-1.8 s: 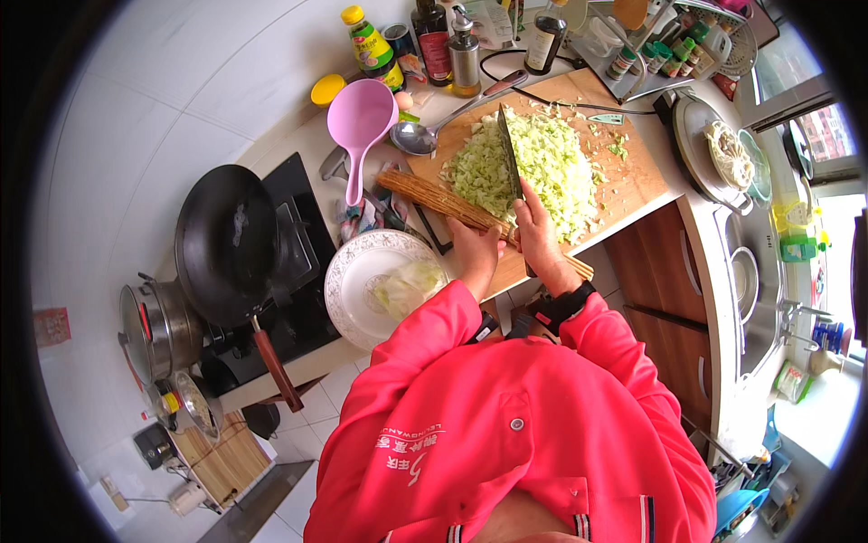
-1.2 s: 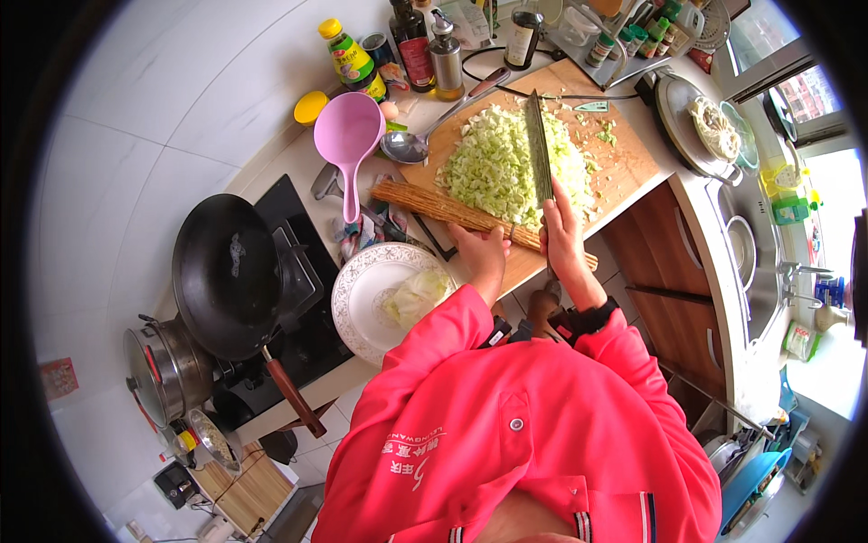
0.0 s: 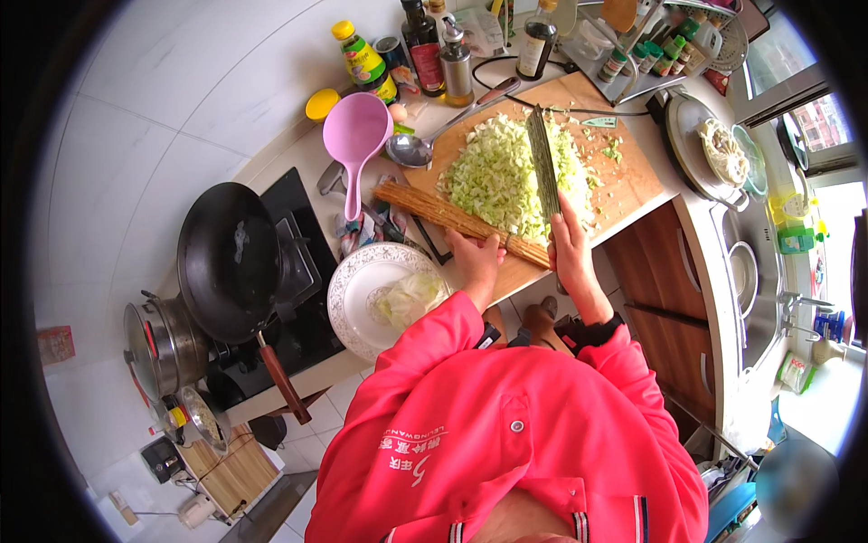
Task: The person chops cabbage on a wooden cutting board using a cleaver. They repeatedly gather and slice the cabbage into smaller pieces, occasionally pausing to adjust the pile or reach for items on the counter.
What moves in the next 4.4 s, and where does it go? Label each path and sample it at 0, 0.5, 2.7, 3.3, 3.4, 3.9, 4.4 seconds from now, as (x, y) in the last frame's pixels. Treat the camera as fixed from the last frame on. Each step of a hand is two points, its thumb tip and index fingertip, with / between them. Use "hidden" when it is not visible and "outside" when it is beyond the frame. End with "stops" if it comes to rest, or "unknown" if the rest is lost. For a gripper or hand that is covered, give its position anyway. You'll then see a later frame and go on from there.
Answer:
cleaver with striped blade: (544, 166) (516, 171) (553, 166) (562, 164) (566, 164) (528, 172) (506, 172)
right hand: (553, 217)/(554, 198) (537, 213)/(536, 194) (560, 216)/(559, 196) (573, 208)/(572, 190) (571, 208)/(568, 191) (549, 216)/(546, 197) (527, 223)/(525, 205)

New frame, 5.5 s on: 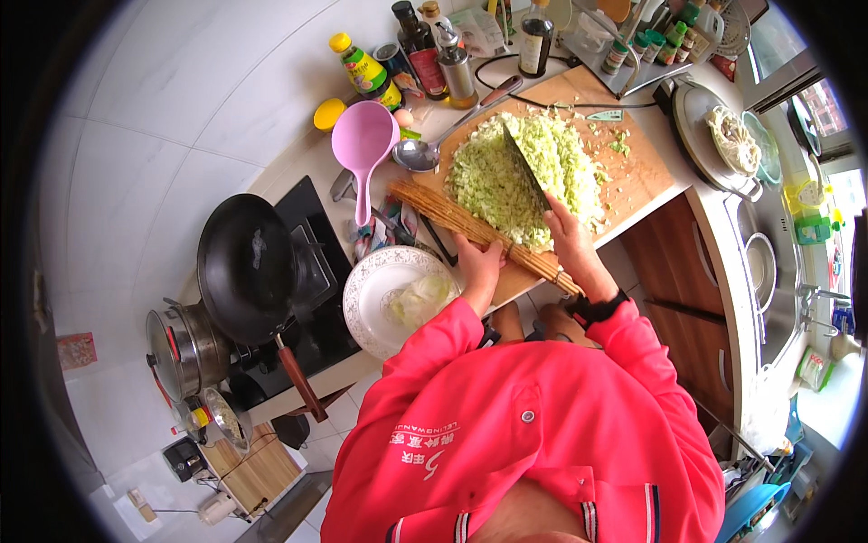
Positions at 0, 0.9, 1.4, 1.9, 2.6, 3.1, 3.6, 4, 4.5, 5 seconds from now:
cleaver with striped blade: (526, 171) (565, 164) (655, 191) (619, 188) (543, 162) (508, 178) (509, 179) (548, 155) (601, 154) (606, 155)
bamboo pot brush: (479, 233) (483, 235) (484, 238) (488, 240) (482, 236) (480, 235) (483, 235) (484, 238) (508, 253) (508, 253)
left hand: (497, 240)/(469, 226) (496, 240)/(471, 230) (489, 243)/(464, 229) (487, 241)/(466, 234) (495, 240)/(473, 232) (497, 241)/(474, 230) (496, 239)/(472, 229) (492, 239)/(456, 226) (489, 269)/(469, 264) (531, 289)/(541, 294)
right hand: (547, 218)/(547, 200) (575, 207)/(575, 190) (665, 222)/(653, 213) (632, 217)/(622, 221) (570, 203)/(566, 187) (540, 220)/(537, 201) (545, 219)/(541, 197) (587, 196)/(580, 178) (625, 179)/(621, 163) (592, 212)/(588, 204)

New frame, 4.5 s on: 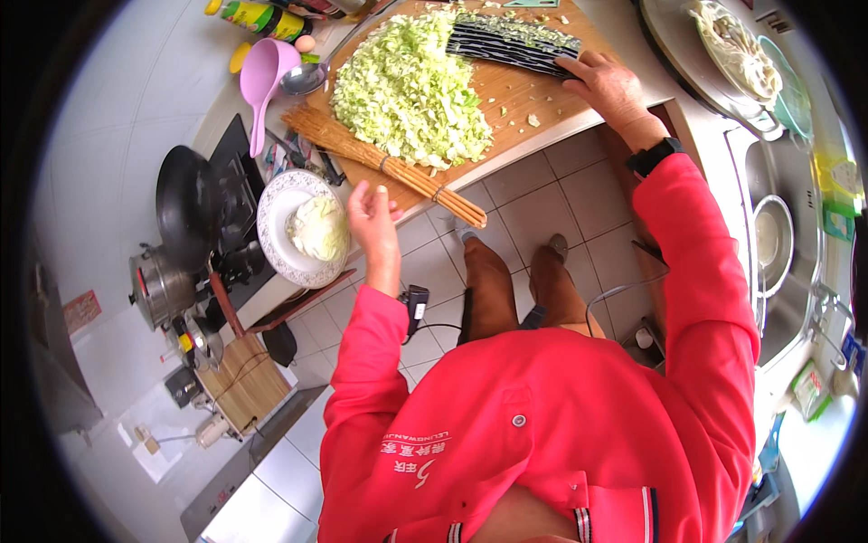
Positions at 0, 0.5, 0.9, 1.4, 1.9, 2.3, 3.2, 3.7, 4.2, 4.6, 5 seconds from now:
bamboo pot brush: (380, 162) (380, 162) (374, 174) (368, 170) (371, 166) (353, 150) stops
left hand: (380, 187)/(367, 182) (427, 211)/(451, 216) (438, 188)/(435, 204) (436, 200)/(430, 211) (429, 190)/(424, 214) (413, 217)/(428, 232) (478, 229)/(473, 225) (491, 193)/(491, 189) (489, 186)/(488, 182) (465, 232)/(465, 226) (419, 293)/(419, 294)
right hand: (565, 79)/(559, 58) (497, 115)/(495, 106) (477, 155)/(447, 140) (440, 158)/(414, 161) (384, 59)/(380, 51) (413, 51)/(394, 33) (601, 281)/(604, 280) (589, 279)/(591, 274) (587, 300)/(588, 297) (578, 309)/(580, 305) (590, 335)/(587, 329)

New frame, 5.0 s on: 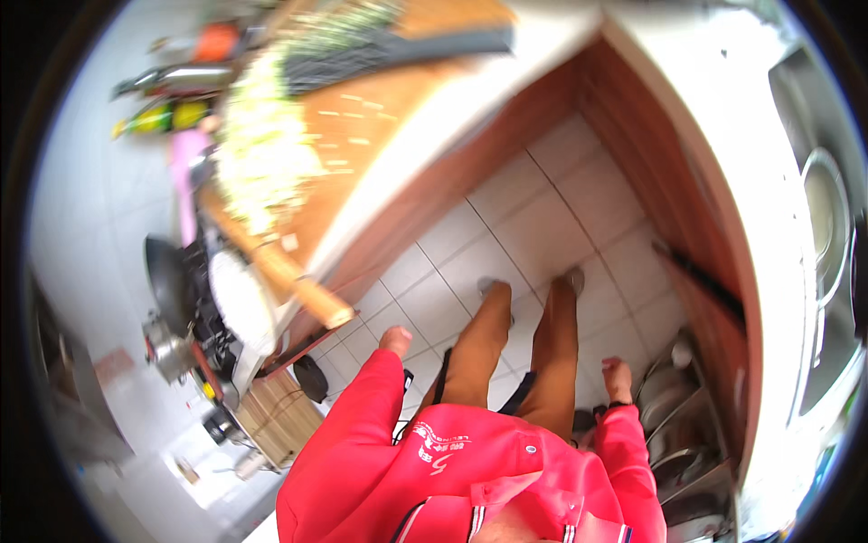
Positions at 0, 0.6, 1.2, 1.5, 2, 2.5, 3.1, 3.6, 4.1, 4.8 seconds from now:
cleaver with striped blade: (369, 52) (369, 52) (317, 53) (326, 71) stops
left hand: (407, 337)/(408, 337) (393, 350)/(394, 342) (348, 332)/(346, 320) (294, 257)/(291, 244) (298, 201)/(296, 193) (291, 173)/(288, 165) (282, 119)/(280, 113) (302, 48)/(304, 43) (309, 52)/(289, 41) (303, 60)/(308, 59)
right hand: (606, 368)/(603, 360) (460, 77)/(443, 31) (391, 45)/(373, 31) (408, 76)/(375, 55) (397, 4)/outside outside (369, 5)/outside outside (357, 4)/outside (376, 12)/(355, 9)

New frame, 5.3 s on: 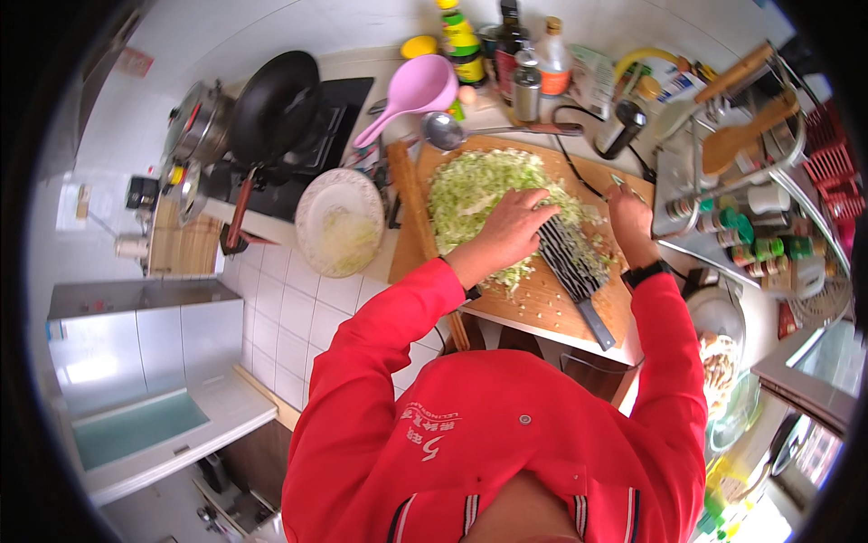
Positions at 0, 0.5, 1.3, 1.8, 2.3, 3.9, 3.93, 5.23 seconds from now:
cleaver with striped blade: (574, 261) (574, 261) (574, 261) (574, 261) (554, 247) (587, 235) (582, 231) (499, 196)
pile of chopped cabbage: (480, 197) (480, 197) (497, 217) (490, 226) (482, 218) stops
left hand: (537, 232)/(550, 215) (453, 170)/(452, 163) (485, 170)/(483, 153) (483, 190)/(489, 174) (477, 238)/(485, 229) (547, 209)/(551, 188) (547, 209)/(552, 190) (460, 226)/(447, 206)
right hand: (616, 203)/(613, 197) (591, 247)/(587, 235) (531, 168)/(521, 149) (518, 189)/(500, 172) (563, 267)/(565, 257) (601, 287)/(604, 271) (596, 283)/(599, 268) (528, 247)/(533, 239)

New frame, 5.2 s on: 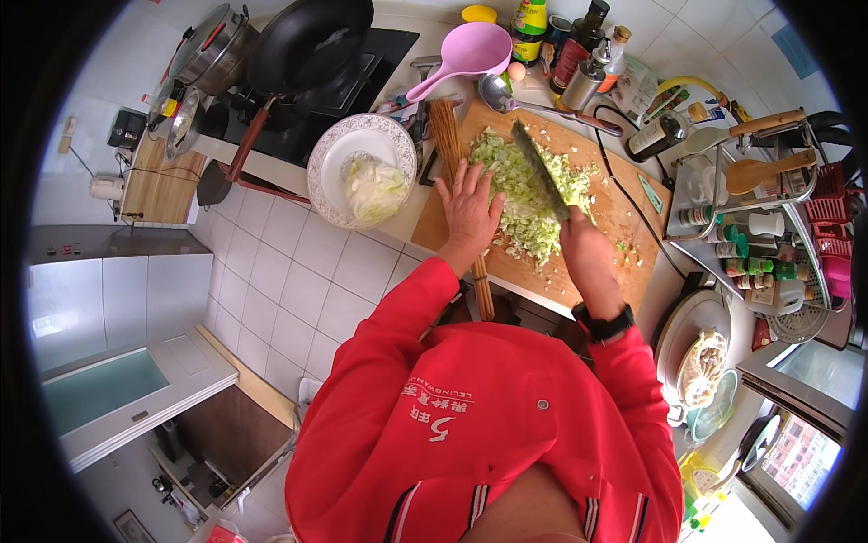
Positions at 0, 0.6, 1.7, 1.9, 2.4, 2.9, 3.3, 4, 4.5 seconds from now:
bamboo pot brush: (453, 163) (460, 183) (460, 184) (459, 184) (459, 186) (460, 186) stops
left hand: (495, 194)/(485, 172) (482, 187)/(475, 166) (478, 190)/(475, 168) (477, 190)/(474, 167) (475, 190)/(472, 169) (474, 191)/(471, 167) (463, 201)/(465, 167) stops

